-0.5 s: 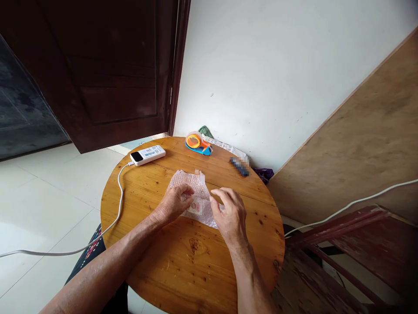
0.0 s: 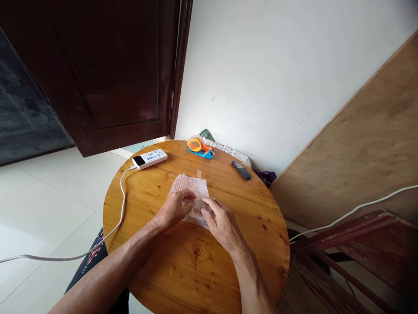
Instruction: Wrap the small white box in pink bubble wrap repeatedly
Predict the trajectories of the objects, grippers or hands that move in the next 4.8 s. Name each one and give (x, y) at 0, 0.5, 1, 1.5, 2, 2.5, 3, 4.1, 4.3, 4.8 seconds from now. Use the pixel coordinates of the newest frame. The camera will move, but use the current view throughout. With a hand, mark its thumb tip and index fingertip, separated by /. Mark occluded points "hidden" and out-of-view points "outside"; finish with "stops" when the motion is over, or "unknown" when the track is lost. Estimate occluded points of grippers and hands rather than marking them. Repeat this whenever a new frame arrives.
pink bubble wrap sheet: (193, 198) (190, 196) (187, 197) (192, 195) (199, 195) (208, 204) (207, 205) (202, 199) stops
left hand: (192, 203)/(195, 201) (185, 204)/(186, 197) (171, 206)/(168, 200) (186, 201)/(184, 196) (191, 215)/(192, 215) (197, 211)/(200, 208) (196, 212)/(203, 208) (198, 214)/(203, 194) (195, 213)/(200, 194) (194, 211)/(196, 212)
right hand: (205, 209)/(198, 201) (194, 214)/(193, 209) (197, 211)/(191, 213) (196, 211)/(192, 213) (199, 211)/(195, 204) (216, 216)/(215, 199) (218, 214)/(222, 221) (206, 208)/(207, 194) (204, 216)/(204, 195) (202, 218)/(203, 195)

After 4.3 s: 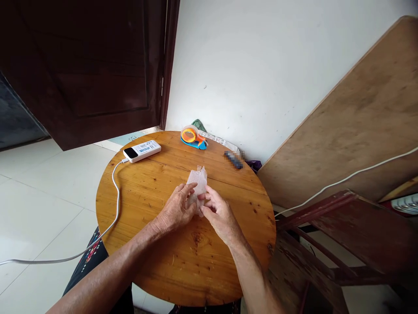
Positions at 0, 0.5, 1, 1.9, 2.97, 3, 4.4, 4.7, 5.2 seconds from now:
pink bubble wrap sheet: (197, 190) (197, 190) (197, 191) (198, 189) (197, 190) (197, 191) (196, 201) (195, 204) (197, 206)
left hand: (194, 203)/(197, 185) (192, 202)/(195, 202) (193, 203)/(194, 197) (193, 206)/(203, 193) (192, 203)/(189, 189) (193, 202)/(188, 186) (196, 196)/(189, 181) (195, 193)/(190, 181) (193, 204)/(195, 194)
right hand: (203, 206)/(202, 186) (201, 208)/(200, 186) (212, 193)/(209, 193) (201, 181)/(203, 184) (202, 187)/(203, 185) (202, 188)/(203, 187) (200, 189)/(197, 193) (198, 196)/(194, 192) (201, 188)/(198, 198)

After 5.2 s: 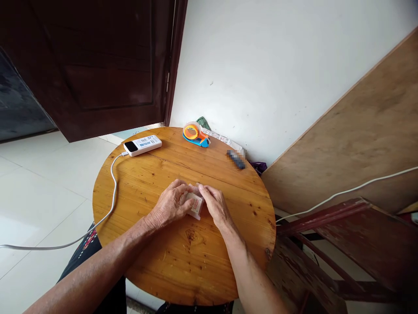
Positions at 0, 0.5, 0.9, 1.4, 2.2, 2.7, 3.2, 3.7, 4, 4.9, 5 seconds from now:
left hand: (189, 200)/(193, 191) (191, 197)/(192, 191) (193, 195)/(191, 190) (189, 205)/(193, 194) (190, 204)/(192, 195) (190, 205)/(196, 200) (191, 205)/(194, 199) (188, 204)/(194, 198) (182, 196)/(187, 191) stops
right hand: (199, 185)/(196, 195) (198, 185)/(197, 189) (198, 193)/(192, 196) (200, 190)/(193, 192) (198, 200)/(192, 200) (198, 201)/(193, 204) (198, 200)/(194, 204) (205, 197)/(201, 201) (212, 190)/(210, 195) (202, 201)/(196, 198) (202, 201)/(196, 199)

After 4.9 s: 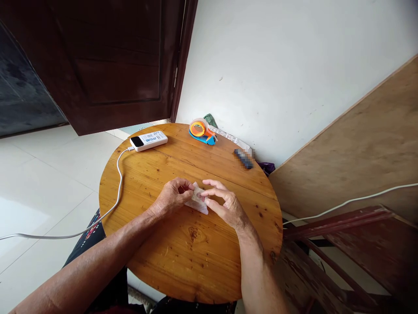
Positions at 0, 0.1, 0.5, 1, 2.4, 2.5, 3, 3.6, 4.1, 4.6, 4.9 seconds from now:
pink bubble wrap sheet: (198, 199) (198, 199) (197, 199) (198, 198) (199, 203) (199, 202) (204, 193) (201, 188) (200, 190) (199, 205) (194, 209)
left hand: (192, 192)/(192, 190) (193, 192)/(192, 191) (188, 189)/(187, 187) (189, 193)/(191, 189) (194, 195)/(198, 187) (193, 195)/(197, 186) (200, 196)/(192, 182) (173, 183)/(173, 184) (186, 180)/(183, 183) (186, 181)/(182, 198) (185, 195)/(188, 193)
right hand: (206, 200)/(200, 197) (207, 200)/(200, 197) (206, 201)/(203, 194) (206, 190)/(205, 193) (208, 181)/(216, 193) (204, 191)/(212, 199) (217, 183)/(225, 196) (224, 188)/(221, 195) (226, 191)/(225, 184) (203, 229)/(199, 241) (204, 222)/(199, 227)

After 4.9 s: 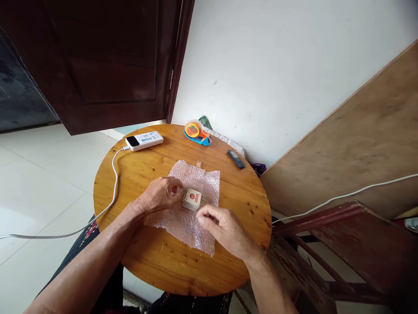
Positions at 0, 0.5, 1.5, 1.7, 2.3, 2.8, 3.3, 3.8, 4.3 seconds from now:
small white box with red logo: (192, 200) (234, 191) (240, 195) (240, 195) (240, 195) (238, 196) (191, 190) stops
left hand: (181, 193)/(183, 191) (191, 220)/(194, 186) (187, 198)/(186, 181) (186, 193)/(191, 178) (186, 212)/(189, 193) (183, 210)/(184, 194) (180, 210)/(182, 182) (180, 210)/(182, 183) (168, 224)/(177, 208)
right hand: (199, 218)/(194, 223) (230, 195)/(235, 182) (200, 187)/(204, 179) (200, 188)/(206, 180) (201, 189)/(205, 180) (233, 198)/(240, 183) (192, 198)/(188, 179) stops

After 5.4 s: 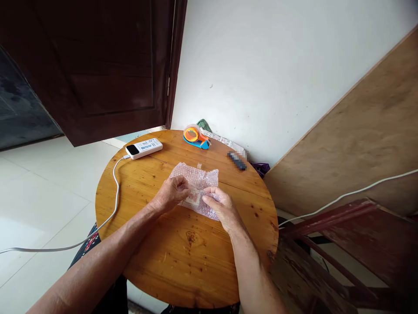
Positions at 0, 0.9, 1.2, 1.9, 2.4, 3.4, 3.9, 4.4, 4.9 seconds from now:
pink bubble wrap sheet: (195, 190) (190, 188) (189, 188) (183, 187) (194, 188) (201, 195) (203, 195) (196, 189) (195, 186)
left hand: (189, 191)/(186, 192) (188, 194)/(184, 196) (184, 192)/(177, 192) (170, 195)/(167, 197) (190, 209)/(194, 209) (190, 205)/(196, 202) (189, 204)/(197, 199) (194, 202)/(196, 199) (192, 203)/(195, 192)
right hand: (203, 196)/(203, 193) (192, 201)/(190, 202) (188, 205)/(187, 197) (190, 204)/(187, 205) (199, 207)/(193, 186) (211, 206)/(200, 194) (211, 203)/(216, 207) (197, 192)/(202, 178) (196, 210)/(192, 184)

